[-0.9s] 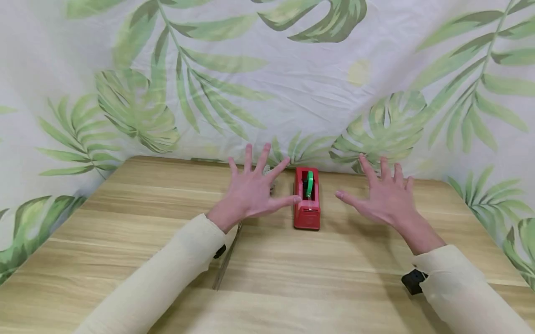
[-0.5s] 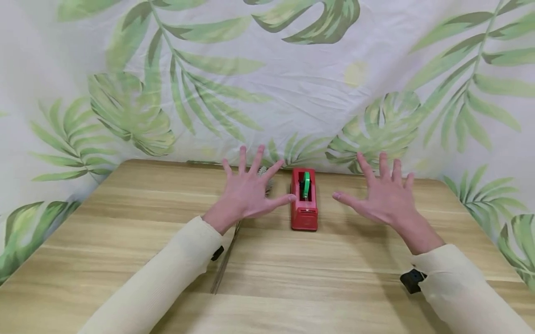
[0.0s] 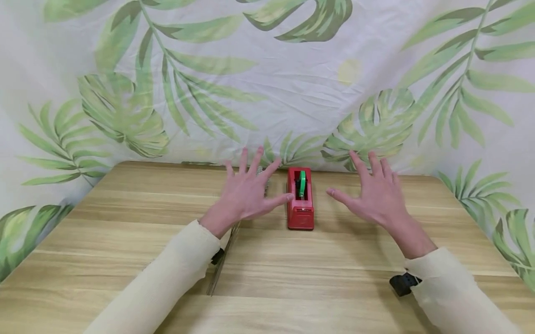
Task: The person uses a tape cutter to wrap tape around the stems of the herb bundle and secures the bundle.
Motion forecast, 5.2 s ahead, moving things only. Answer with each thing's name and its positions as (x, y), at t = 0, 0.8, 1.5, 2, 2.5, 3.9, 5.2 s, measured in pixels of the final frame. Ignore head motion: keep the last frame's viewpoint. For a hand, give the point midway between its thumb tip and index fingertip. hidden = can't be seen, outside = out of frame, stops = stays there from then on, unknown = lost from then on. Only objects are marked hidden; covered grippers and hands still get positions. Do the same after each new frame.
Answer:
left hand: (277, 177) (289, 192) stops
right hand: (329, 170) (295, 203) (292, 202) (293, 201) (293, 204) (298, 209) (296, 220)

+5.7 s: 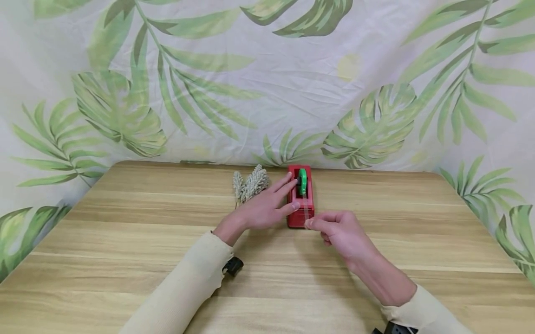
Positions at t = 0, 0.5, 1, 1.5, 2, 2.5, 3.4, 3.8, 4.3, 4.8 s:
dried herb bundle: (246, 192) (246, 192) (246, 192) (246, 192) (246, 192) (246, 192) (246, 192) (246, 192) (240, 216) (238, 216)
clear tape strip: (306, 209) (306, 211) (307, 215) (306, 218) (306, 221) stops
left hand: (288, 190) (288, 190) (288, 191) (288, 190) (289, 191) (289, 190) (264, 180) (228, 202) (229, 222) (226, 226)
right hand: (296, 222) (297, 229) (298, 234) (297, 240) (297, 249) (299, 257) stops

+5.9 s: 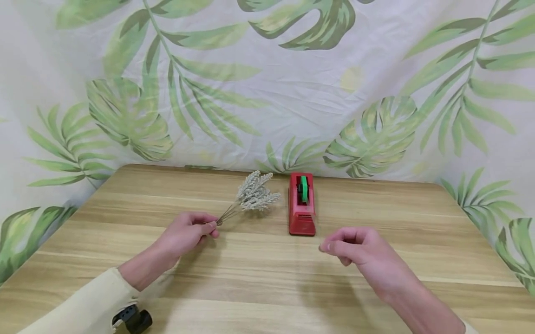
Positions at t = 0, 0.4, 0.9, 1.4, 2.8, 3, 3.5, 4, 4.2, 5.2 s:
dried herb bundle: (232, 211) (232, 217) (259, 240) (304, 241) (328, 224) (329, 222) (326, 219) (328, 226) (329, 227) (329, 230)
clear tape strip: (313, 221) (318, 200) (318, 184) (315, 189) (311, 211) (312, 211) (309, 211) (312, 216) (312, 216) (313, 221)
left hand: (209, 222) (204, 226) (233, 236) (281, 236) (298, 227) (298, 226) (296, 223) (300, 231) (300, 232) (302, 237)
right hand: (312, 245) (319, 209) (318, 184) (311, 192) (307, 230) (307, 231) (302, 234) (303, 226) stops

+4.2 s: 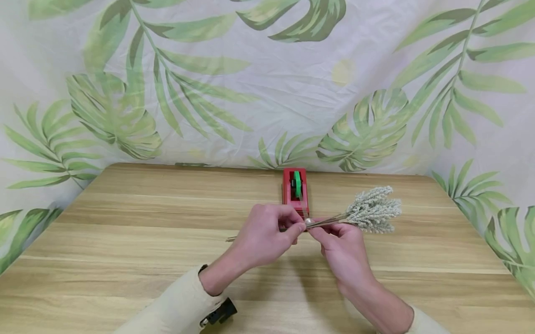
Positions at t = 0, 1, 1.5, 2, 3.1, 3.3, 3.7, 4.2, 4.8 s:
dried herb bundle: (322, 223) (322, 226) (323, 220) (323, 224) (318, 231) (317, 231) (318, 232) (316, 237) (316, 236)
left hand: (293, 229) (295, 233) (292, 228) (292, 229) (290, 235) (290, 234) (286, 235) stops
right hand: (296, 222) (296, 224) (293, 235) (298, 238) (307, 229) (308, 229) (309, 229) (306, 237) (303, 237)

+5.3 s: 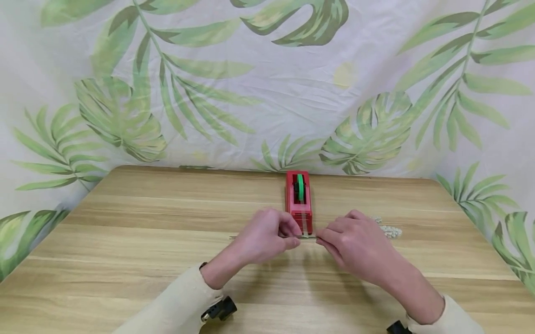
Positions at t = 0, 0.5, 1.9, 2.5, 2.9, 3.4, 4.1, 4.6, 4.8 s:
left hand: (288, 240) (287, 240) (287, 239) (286, 237) (288, 235) (285, 234) (285, 230) stops

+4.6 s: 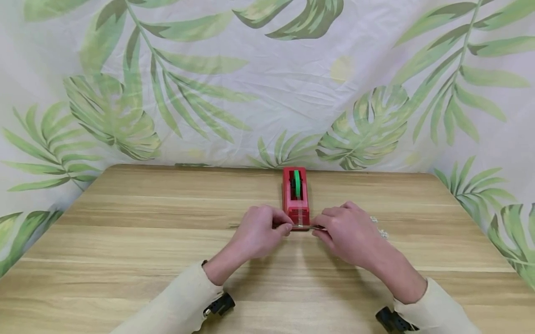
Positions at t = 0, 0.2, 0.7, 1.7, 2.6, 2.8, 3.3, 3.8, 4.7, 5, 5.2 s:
left hand: (281, 227) (281, 227) (281, 224) (280, 222) (279, 221) (279, 220) (279, 220) (278, 222) (278, 212) (285, 208) (286, 209)
right hand: (303, 229) (303, 227) (303, 226) (306, 224) (308, 222) (308, 222) (306, 221) (296, 223) (290, 219) stops

